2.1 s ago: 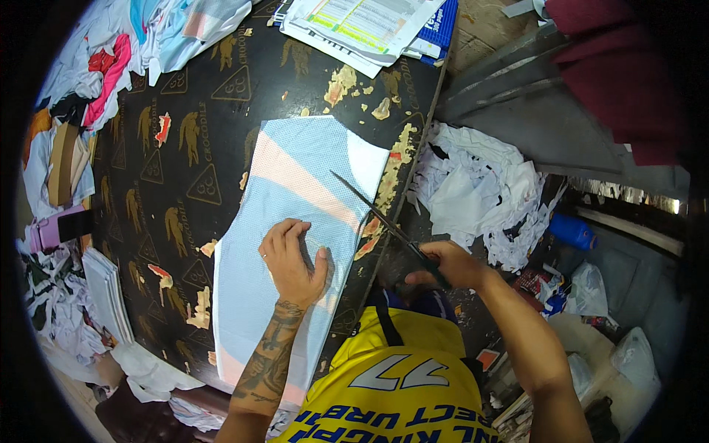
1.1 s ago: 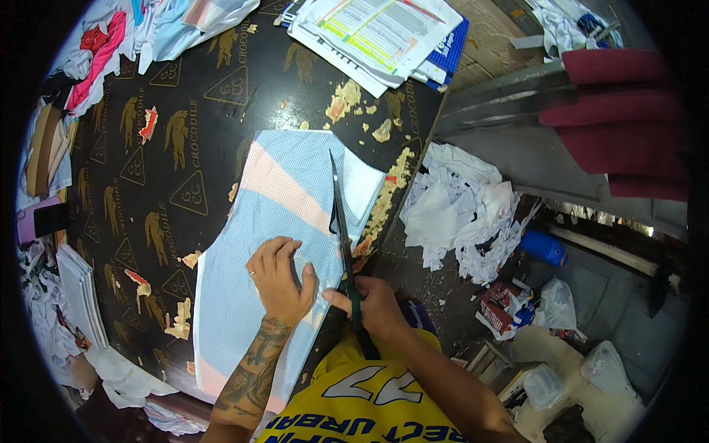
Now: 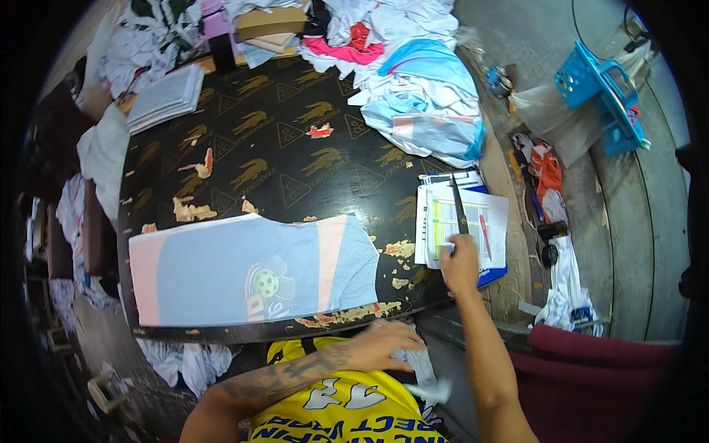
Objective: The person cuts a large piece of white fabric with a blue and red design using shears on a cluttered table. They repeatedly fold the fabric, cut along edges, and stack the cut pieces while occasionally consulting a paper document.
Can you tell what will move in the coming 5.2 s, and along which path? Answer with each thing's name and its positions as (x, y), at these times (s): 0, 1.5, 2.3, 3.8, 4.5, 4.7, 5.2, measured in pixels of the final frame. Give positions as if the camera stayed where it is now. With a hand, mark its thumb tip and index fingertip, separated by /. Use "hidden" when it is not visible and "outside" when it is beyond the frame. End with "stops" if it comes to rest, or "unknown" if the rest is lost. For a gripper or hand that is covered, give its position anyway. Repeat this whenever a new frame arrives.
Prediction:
large black shears: (461, 216) (463, 232) (463, 232) (463, 232) (463, 232) hidden hidden
light blue and pink fabric panel: (253, 271) (253, 271) (253, 271) (253, 271) (177, 178) (160, 67) (190, 92)
small blue and pink fabric strip: (427, 127) (427, 127) (378, 124) (191, 309) hidden hidden hidden
stack of folded pale blue fabric: (166, 97) (166, 97) (166, 97) (166, 97) (166, 97) (166, 97) (179, 116)
left hand: (400, 355)/(404, 343) (292, 110)/(291, 100) (360, 141)/(355, 135) (196, 350)/(193, 346) (127, 195)/(119, 191) (119, 84)/(113, 85) (159, 105)/(151, 116)
right hand: (443, 248)/(451, 241) (315, 212)/(332, 186) (342, 184)/(375, 166) (216, 258)/(218, 255) (171, 145)/(177, 138) (167, 48)/(180, 40) (191, 90)/(219, 94)

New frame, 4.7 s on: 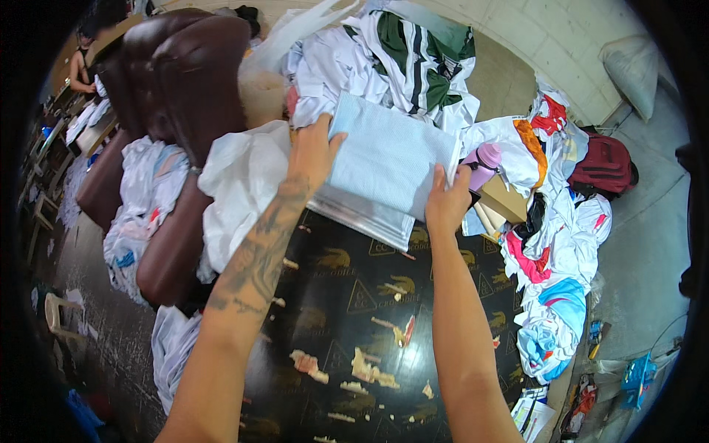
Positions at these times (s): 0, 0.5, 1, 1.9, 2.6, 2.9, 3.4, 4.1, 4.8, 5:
light blue and pink fabric panel: (388, 155) (373, 186) (333, 296) (181, 188) stops
stack of folded pale blue fabric: (363, 216) (368, 222) (338, 317) (182, 204) stops
white plastic bag: (241, 188) (241, 188) (241, 188) (241, 188) (268, 199) (274, 208) (255, 226) stops
long white fabric with navy print: (175, 354) (175, 354) (175, 354) (175, 354) (175, 354) (175, 354) (175, 354) (215, 379) outside outside
left hand: (341, 136)/(328, 123) (348, 186)/(323, 181) (312, 319)/(284, 306) (165, 196)/(154, 188) (300, 239)/(299, 201) (306, 232)/(308, 216) (185, 299)/(183, 291) (259, 432)/(252, 427) outside outside
right hand: (438, 168)/(453, 172) (394, 202)/(409, 221) (371, 305)/(382, 296) (207, 187)/(233, 186) (339, 320)/(364, 291) (333, 331)/(358, 301) (347, 313)/(362, 283) (342, 386)/(352, 360) outside unknown

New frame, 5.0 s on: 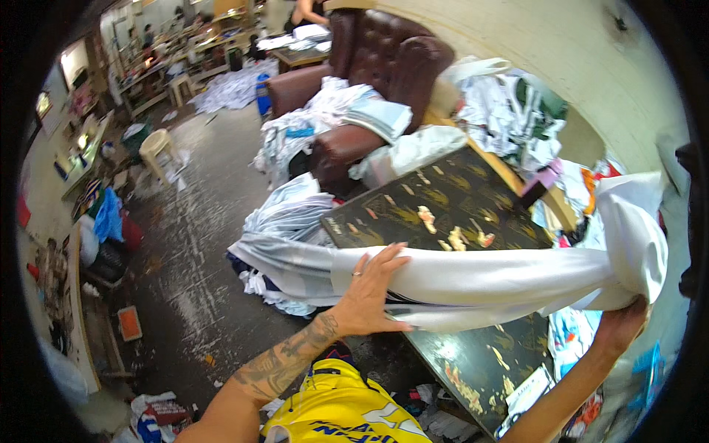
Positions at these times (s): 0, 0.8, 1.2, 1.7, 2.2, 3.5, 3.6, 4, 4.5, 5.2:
long white fabric with navy print: (454, 286) (498, 358) (495, 309) (542, 387) (516, 301) (442, 237) (419, 250) (435, 272) (420, 285) (441, 283)
left hand: (398, 317)/(398, 266) (340, 201)/(350, 208) (406, 281)/(397, 249) (448, 401)/(439, 399) (344, 38)/(334, 46) (229, 260)/(223, 245) (239, 336)/(237, 321) (360, 252)/(354, 226) (414, 220)/(417, 193) (357, 236)/(349, 211)
right hand: (650, 292)/(644, 274) (658, 333)/(652, 319) (644, 352)/(649, 337) unknown

